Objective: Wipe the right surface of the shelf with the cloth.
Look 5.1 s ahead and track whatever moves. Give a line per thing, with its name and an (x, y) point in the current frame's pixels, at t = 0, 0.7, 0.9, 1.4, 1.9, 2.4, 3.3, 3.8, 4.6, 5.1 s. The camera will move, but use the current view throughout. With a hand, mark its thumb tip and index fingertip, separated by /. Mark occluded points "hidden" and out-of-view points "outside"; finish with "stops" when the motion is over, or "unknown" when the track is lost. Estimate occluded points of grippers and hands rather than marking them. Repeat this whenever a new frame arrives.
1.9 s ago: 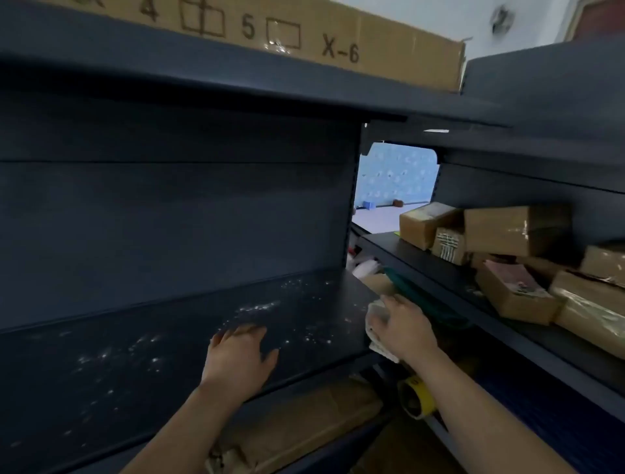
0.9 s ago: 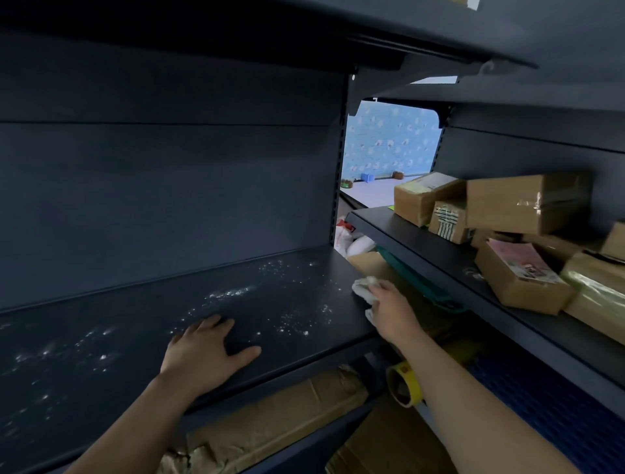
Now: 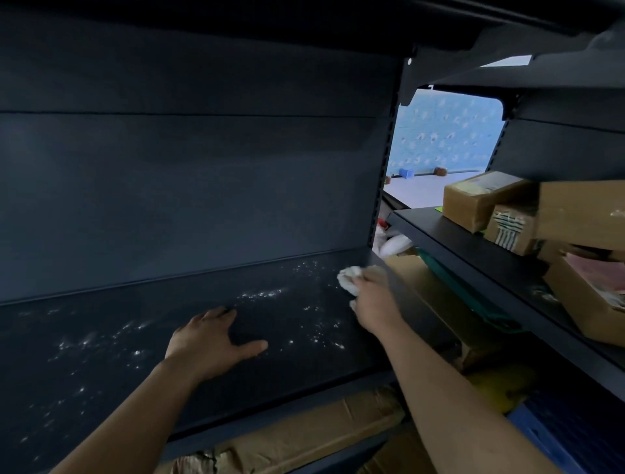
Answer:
white cloth: (355, 278) (337, 253) (295, 261) (357, 281) (329, 285) (314, 327) (216, 341) (227, 319) (270, 277) (281, 264)
left hand: (268, 342)/(237, 303) (255, 328)/(227, 294) (257, 327)/(227, 295) (230, 362)/(200, 318) (226, 373)/(194, 329) (225, 369)/(194, 332) (155, 372)/(134, 334) (119, 386)/(100, 344) (122, 351)/(103, 319) (123, 353)/(105, 322)
right hand: (358, 297)/(353, 278) (327, 268)/(327, 249) (293, 280)/(287, 265) (356, 299)/(355, 274) (343, 300)/(329, 275) (305, 363)/(297, 330) (227, 358)/(222, 326) (219, 350)/(214, 306) (262, 297)/(267, 270) (273, 282)/(274, 257)

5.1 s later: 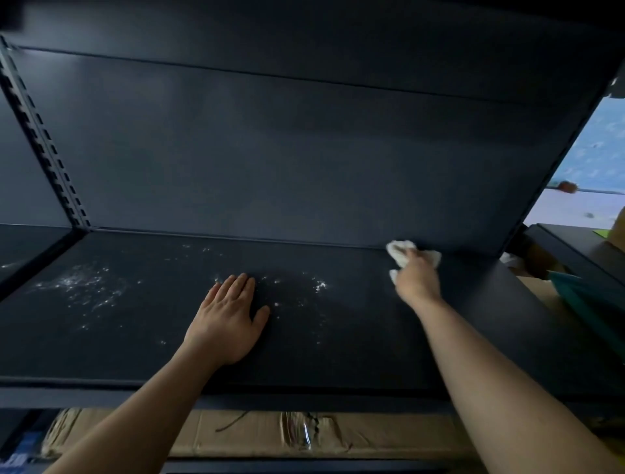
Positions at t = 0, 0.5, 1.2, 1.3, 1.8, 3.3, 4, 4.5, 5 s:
white cloth: (406, 254) (304, 249) (257, 273) (229, 273) (306, 305) (165, 275) (173, 242) (213, 269) (189, 276)
left hand: (268, 301)/(252, 269) (255, 303)/(238, 267) (165, 318)/(151, 279) (151, 316)/(138, 279) (143, 318)/(136, 283) (60, 309)/(54, 276) (59, 308)/(51, 273) (51, 312)/(49, 274) outside
right hand: (395, 271)/(399, 245) (302, 265)/(299, 244) (246, 298)/(253, 266) (238, 290)/(238, 263) (284, 332)/(297, 293) (155, 303)/(163, 272) (166, 261)/(172, 239) (198, 294)/(218, 267) (172, 298)/(185, 266)

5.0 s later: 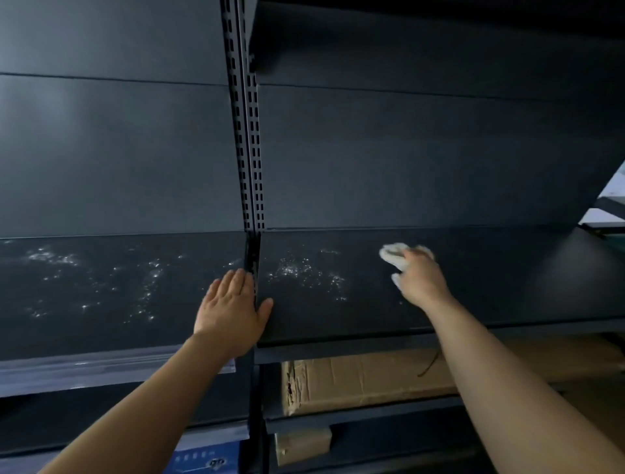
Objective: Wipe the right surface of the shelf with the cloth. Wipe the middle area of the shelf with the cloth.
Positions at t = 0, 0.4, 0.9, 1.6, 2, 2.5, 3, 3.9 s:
white cloth: (399, 255) (326, 278) (353, 271) (367, 252) (302, 243) (302, 236) (260, 253) (287, 294)
left hand: (270, 295)/(247, 265) (224, 308)/(215, 283) (225, 308)/(218, 285) (223, 293)/(216, 278) (224, 295)/(215, 273) (223, 294)/(213, 271) (222, 296)/(213, 273) (179, 319)/(179, 296)
right hand: (391, 273)/(387, 249) (312, 302)/(319, 271) (339, 289)/(351, 262) (351, 269)/(360, 245) (303, 260)/(302, 237) (305, 249)/(304, 227) (282, 260)/(258, 253) (297, 313)/(282, 291)

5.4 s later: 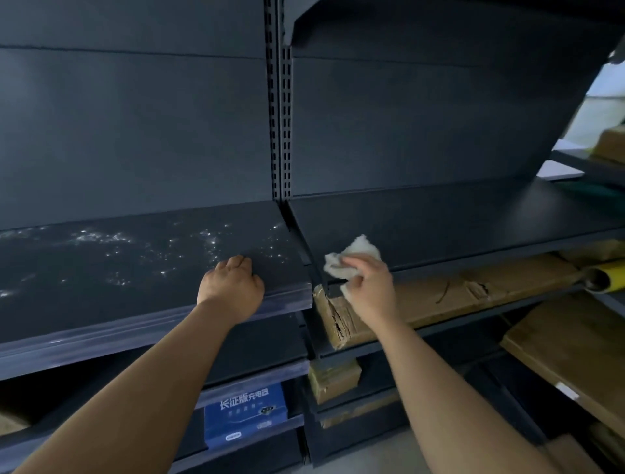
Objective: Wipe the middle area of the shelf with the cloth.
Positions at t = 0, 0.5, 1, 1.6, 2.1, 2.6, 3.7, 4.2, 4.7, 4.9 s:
white cloth: (349, 259) (373, 243) (347, 227) (475, 219) (463, 192) (404, 213) (409, 219) (300, 252) (296, 244) (352, 238)
left hand: (252, 274)/(248, 264) (257, 270)/(248, 264) (295, 255)/(290, 249) (395, 230)/(377, 227) (401, 226)/(380, 224) (392, 228)/(375, 227) (303, 251)/(290, 244) (252, 272)/(242, 269) (234, 276)/(227, 270) (236, 280)/(225, 278)
right hand: (358, 277)/(339, 260) (369, 241)/(370, 229) (368, 232)/(349, 223) (475, 225)/(471, 229) (466, 206)/(457, 196) (418, 221)/(403, 212) (411, 236)/(403, 219) (317, 264)/(300, 246) (311, 250)/(293, 241) (362, 248)/(354, 227)

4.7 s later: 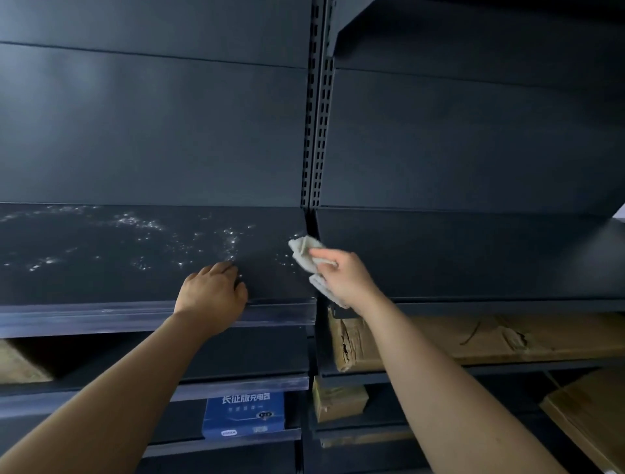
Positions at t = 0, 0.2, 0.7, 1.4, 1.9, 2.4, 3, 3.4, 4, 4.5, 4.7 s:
white cloth: (309, 256) (370, 258) (320, 286) (304, 296) (285, 277) (194, 245) (217, 242) (289, 231) (169, 213) (180, 247) (101, 247)
left hand: (241, 279)/(238, 271) (242, 283)/(235, 278) (243, 280)/(235, 280) (165, 287)/(162, 282) (141, 286)/(136, 269) (132, 274)/(127, 255) (136, 269)/(133, 249) (110, 260)/(106, 247) (93, 256)/(99, 244) (57, 275)/(70, 264) (22, 279)/(36, 263)
right hand: (322, 265)/(306, 253) (378, 271)/(374, 247) (325, 302)/(332, 273) (289, 319)/(296, 279) (275, 271)/(281, 271) (202, 255)/(186, 236) (199, 260)/(208, 234) (279, 235)/(281, 232) (187, 216)/(160, 196) (166, 266)/(173, 246) (112, 257)/(103, 234)

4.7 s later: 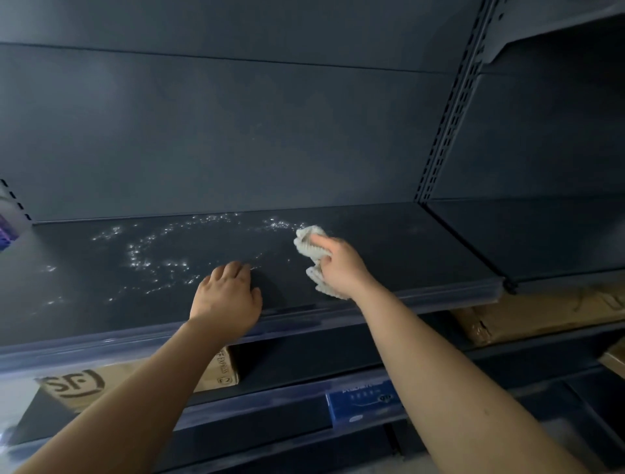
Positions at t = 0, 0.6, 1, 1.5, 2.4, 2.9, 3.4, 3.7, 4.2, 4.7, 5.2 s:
white cloth: (312, 249) (356, 245) (399, 250) (445, 240) (383, 207) (313, 220) (299, 226) (269, 228) (283, 251) (346, 256) (388, 237)
left hand: (257, 285)/(248, 270) (253, 286)/(244, 275) (307, 264)/(294, 255) (346, 257)/(332, 245) (304, 249)/(286, 232) (291, 254)/(273, 230) (218, 274)/(204, 249) (193, 285)/(185, 256) (175, 293)/(166, 265) (205, 287)/(196, 260) (252, 264)/(238, 245)
right hand: (329, 257)/(308, 237) (363, 246)/(353, 224) (400, 261)/(397, 256) (453, 247)/(443, 233) (382, 213)/(377, 209) (323, 222)/(307, 208) (304, 239)/(290, 227) (281, 235)/(270, 214) (283, 276)/(277, 259) (343, 272)/(341, 253) (381, 235)/(389, 236)

